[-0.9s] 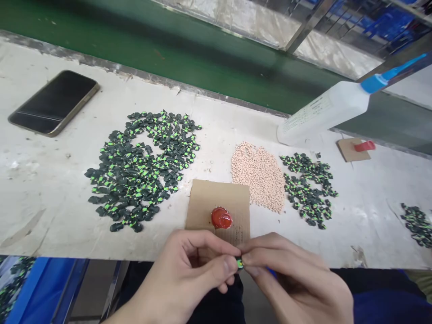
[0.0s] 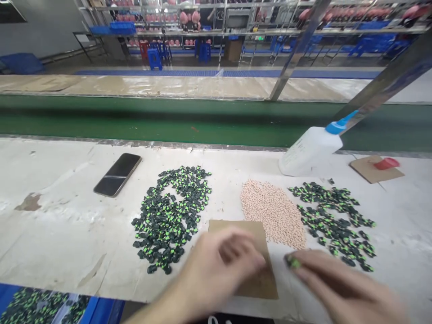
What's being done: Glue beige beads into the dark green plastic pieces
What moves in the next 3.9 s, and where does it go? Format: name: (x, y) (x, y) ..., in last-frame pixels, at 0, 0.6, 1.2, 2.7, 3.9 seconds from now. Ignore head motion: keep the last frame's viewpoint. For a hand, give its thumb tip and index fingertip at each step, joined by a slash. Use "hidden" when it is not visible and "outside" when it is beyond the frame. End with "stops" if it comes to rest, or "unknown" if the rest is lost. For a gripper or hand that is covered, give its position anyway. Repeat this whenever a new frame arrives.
dark green plastic piece: hidden hidden (206, 181) hidden (226, 257)
left hand: (241, 245)/(234, 240) (193, 181)/(192, 174) (187, 180)/(191, 180) (237, 286)/(253, 296) (208, 263)/(214, 250)
right hand: (275, 262)/(272, 260) (269, 214)/(261, 210) (267, 213)/(259, 214) (257, 280)/(255, 290) (259, 268)/(258, 276)

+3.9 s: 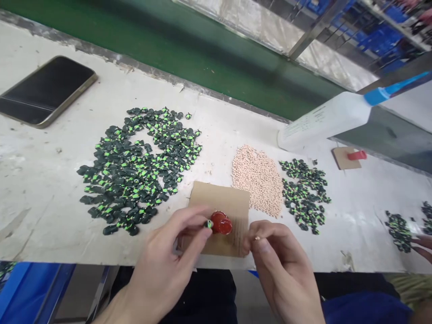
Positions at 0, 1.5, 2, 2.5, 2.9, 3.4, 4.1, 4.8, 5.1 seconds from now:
dark green plastic piece: (209, 224) (248, 279) (239, 275) (282, 213) hidden hidden hidden hidden hidden
beige bead: (257, 238) (252, 273) hidden hidden hidden hidden hidden hidden hidden
beige bead: hidden hidden hidden hidden hidden hidden (277, 254) (255, 249) (246, 242)
left hand: (186, 228)/(198, 216) (233, 263)/(223, 264) (226, 267)/(215, 265) (157, 208)/(163, 194) (141, 198)/(146, 192) (142, 197)/(140, 204) (232, 243)/(268, 254) (210, 241)/(233, 249) (202, 246)/(223, 255)
right hand: (240, 235)/(237, 241) (223, 265)/(237, 258) unknown

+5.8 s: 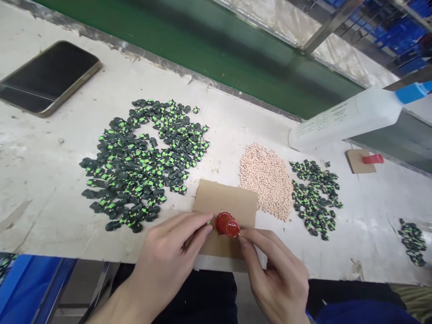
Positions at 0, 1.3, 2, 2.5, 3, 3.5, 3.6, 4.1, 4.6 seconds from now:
dark green plastic piece: hidden (252, 271) (258, 277) (282, 207) hidden hidden hidden hidden hidden
beige bead: (239, 234) (263, 273) (264, 278) hidden hidden hidden hidden hidden hidden
beige bead: hidden hidden hidden hidden hidden hidden hidden (297, 252) (268, 247)
left hand: (189, 222)/(198, 220) (222, 263)/(233, 266) (250, 272)/(235, 268) (153, 175)/(163, 164) (130, 151)/(137, 151) (148, 182)/(154, 178) (152, 186)/(159, 183) (252, 244)/(265, 248) (228, 236)/(249, 257)
right hand: (230, 237)/(221, 240) (238, 266)/(238, 271) unknown

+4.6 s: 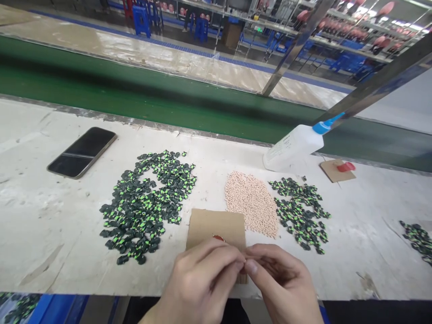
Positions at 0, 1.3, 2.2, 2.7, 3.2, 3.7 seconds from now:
dark green plastic piece: hidden (201, 248) (238, 285) (236, 289) (251, 244) hidden
beige bead: (246, 259) (229, 255) (246, 285) (240, 288) hidden hidden
left hand: (212, 254)/(229, 270) (185, 254)/(193, 243) (216, 277)/(222, 281) (220, 286)/(227, 289) (180, 243)/(185, 233) (140, 205)/(142, 206)
right hand: (226, 259)/(228, 257) (225, 262)/(214, 263) (230, 280)/(231, 288) (224, 283)/(225, 297) (249, 237)/(245, 236) (257, 211)/(251, 206)

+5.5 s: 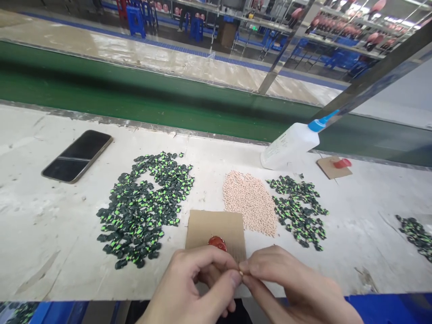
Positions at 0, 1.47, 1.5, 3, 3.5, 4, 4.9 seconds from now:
dark green plastic piece: hidden (215, 263) (219, 265) (232, 285) (274, 239) hidden hidden
beige bead: (241, 273) (242, 263) (244, 266) (236, 285) hidden hidden hidden
left hand: (227, 277)/(223, 283) (198, 265)/(203, 258) (204, 268)/(206, 260) (216, 282)/(216, 288) (161, 225)/(163, 206) (137, 206)/(142, 203) (159, 225)/(162, 209)
right hand: (232, 274)/(228, 273) (226, 264)/(225, 272) (227, 267)/(227, 275) (215, 280)/(211, 293) (258, 238)/(256, 241) (281, 214)/(283, 208) (248, 213)/(243, 217)

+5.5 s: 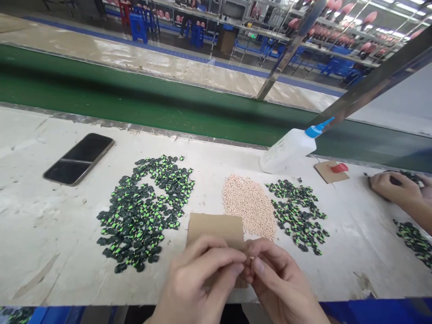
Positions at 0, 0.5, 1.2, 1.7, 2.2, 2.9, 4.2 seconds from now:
dark green plastic piece: hidden hidden hidden (201, 255) (202, 256) (236, 284) hidden
beige bead: (252, 257) (245, 273) (234, 280) (231, 259) (230, 259) (243, 283) hidden
left hand: (211, 258)/(232, 262) (222, 270)/(224, 281) (218, 282)/(218, 299) (183, 258)/(192, 260) (182, 260)/(195, 260) (214, 280)/(221, 281) (137, 211)/(143, 211)
right hand: (237, 257)/(233, 259) (225, 278)/(227, 274) (217, 281)/(215, 290) (220, 264)/(215, 267) (221, 262)/(216, 268) (228, 279)/(227, 283) (287, 217)/(287, 213)

